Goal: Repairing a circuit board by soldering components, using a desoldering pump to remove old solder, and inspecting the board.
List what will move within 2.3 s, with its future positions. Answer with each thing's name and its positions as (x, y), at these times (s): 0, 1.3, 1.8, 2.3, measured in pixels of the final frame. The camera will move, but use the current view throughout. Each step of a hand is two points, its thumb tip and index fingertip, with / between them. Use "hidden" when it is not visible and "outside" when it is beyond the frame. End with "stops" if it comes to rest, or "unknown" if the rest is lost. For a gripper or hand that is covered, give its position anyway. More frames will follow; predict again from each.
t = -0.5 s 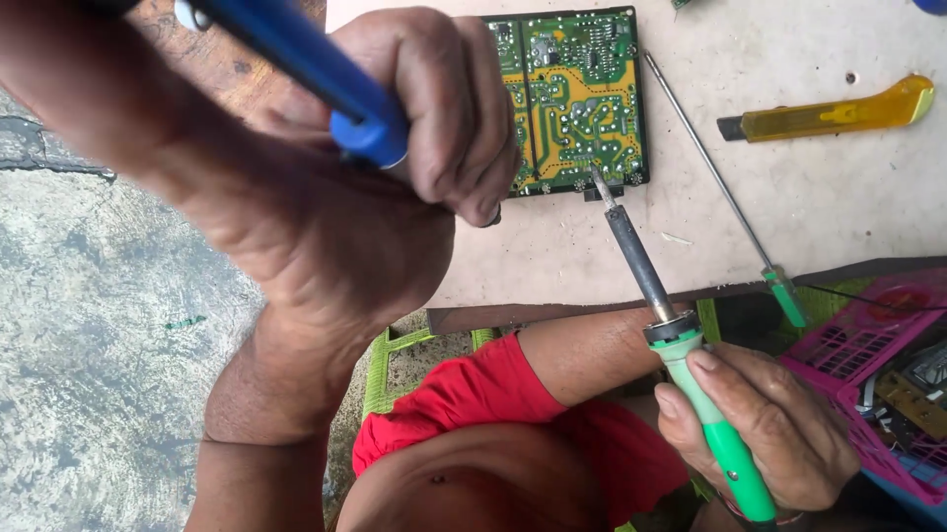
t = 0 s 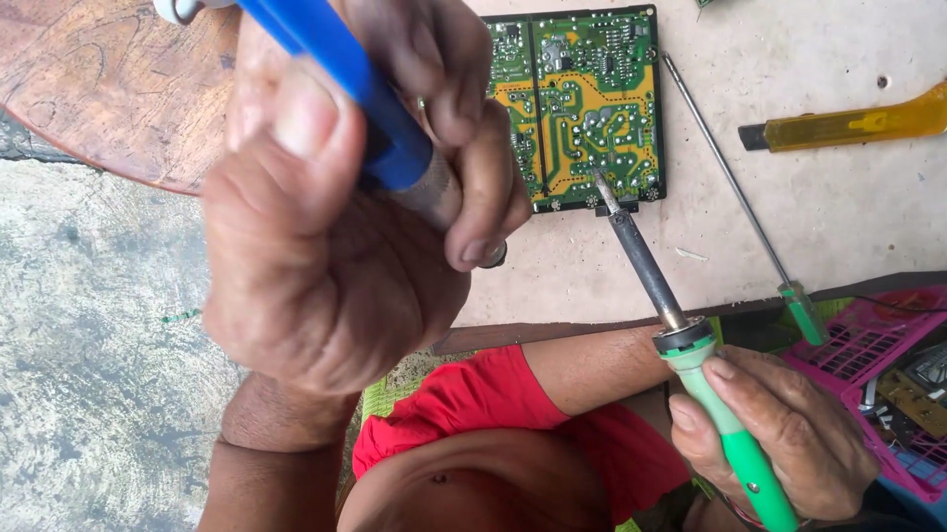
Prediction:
blue desoldering pump: (363, 106) hidden hidden (620, 23)
green-handled soldering iron: (687, 347) (682, 325) stops
right hand: (681, 397)/(717, 368) (691, 376)/(718, 342) (685, 373)/(710, 340) (682, 376)/(707, 345)

